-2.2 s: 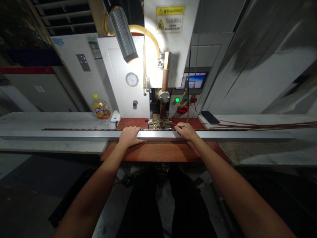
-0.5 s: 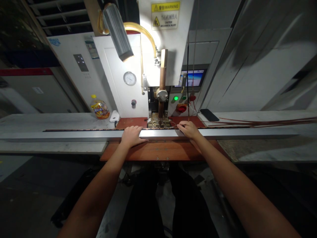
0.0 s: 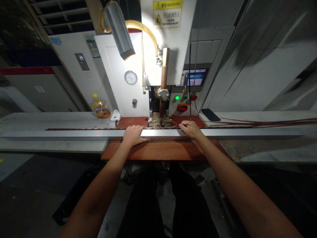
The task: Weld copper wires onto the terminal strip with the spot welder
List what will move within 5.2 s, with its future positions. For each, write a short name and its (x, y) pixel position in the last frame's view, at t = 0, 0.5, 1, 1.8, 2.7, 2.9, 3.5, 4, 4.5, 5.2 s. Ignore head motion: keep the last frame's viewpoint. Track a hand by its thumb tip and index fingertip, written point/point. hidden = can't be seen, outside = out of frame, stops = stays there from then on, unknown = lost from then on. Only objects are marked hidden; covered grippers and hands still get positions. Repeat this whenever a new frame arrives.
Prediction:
thin red-brown copper wire: (189, 122) (189, 122) (190, 122) (189, 122) (188, 120) (188, 120) (181, 119) stops
right hand: (179, 125)/(180, 130) (180, 125)/(181, 129) (181, 124)/(182, 130) (180, 123)/(182, 129) (181, 121)/(183, 127) (180, 122)/(183, 127) (173, 121)/(177, 127) (170, 122)/(172, 128) (170, 123)/(170, 127) (170, 122)/(170, 127)

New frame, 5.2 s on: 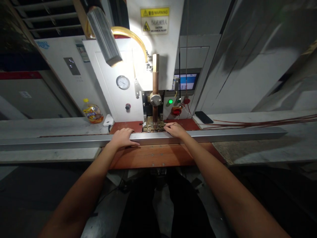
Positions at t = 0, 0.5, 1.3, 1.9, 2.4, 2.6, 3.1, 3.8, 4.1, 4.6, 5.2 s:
right hand: (164, 127)/(164, 132) (164, 127)/(165, 132) (165, 127)/(165, 132) (165, 127)/(166, 132) (165, 127)/(166, 132) (165, 128)/(166, 133) (165, 128)/(166, 133) (166, 128)/(167, 134) (166, 128)/(168, 134) stops

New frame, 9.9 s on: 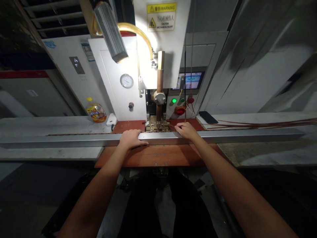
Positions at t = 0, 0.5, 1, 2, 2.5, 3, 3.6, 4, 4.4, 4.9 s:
thin red-brown copper wire: (184, 124) (184, 123) (183, 123) (177, 123) stops
left hand: (148, 144)/(141, 135) (149, 143)/(141, 135) (149, 143)/(141, 135) (149, 143)/(141, 135) (147, 145)/(143, 130) (141, 143)/(137, 127) (142, 144)/(135, 134) stops
right hand: (175, 126)/(176, 132) (175, 126)/(175, 131) (175, 125)/(175, 130) (168, 127)/(170, 132) stops

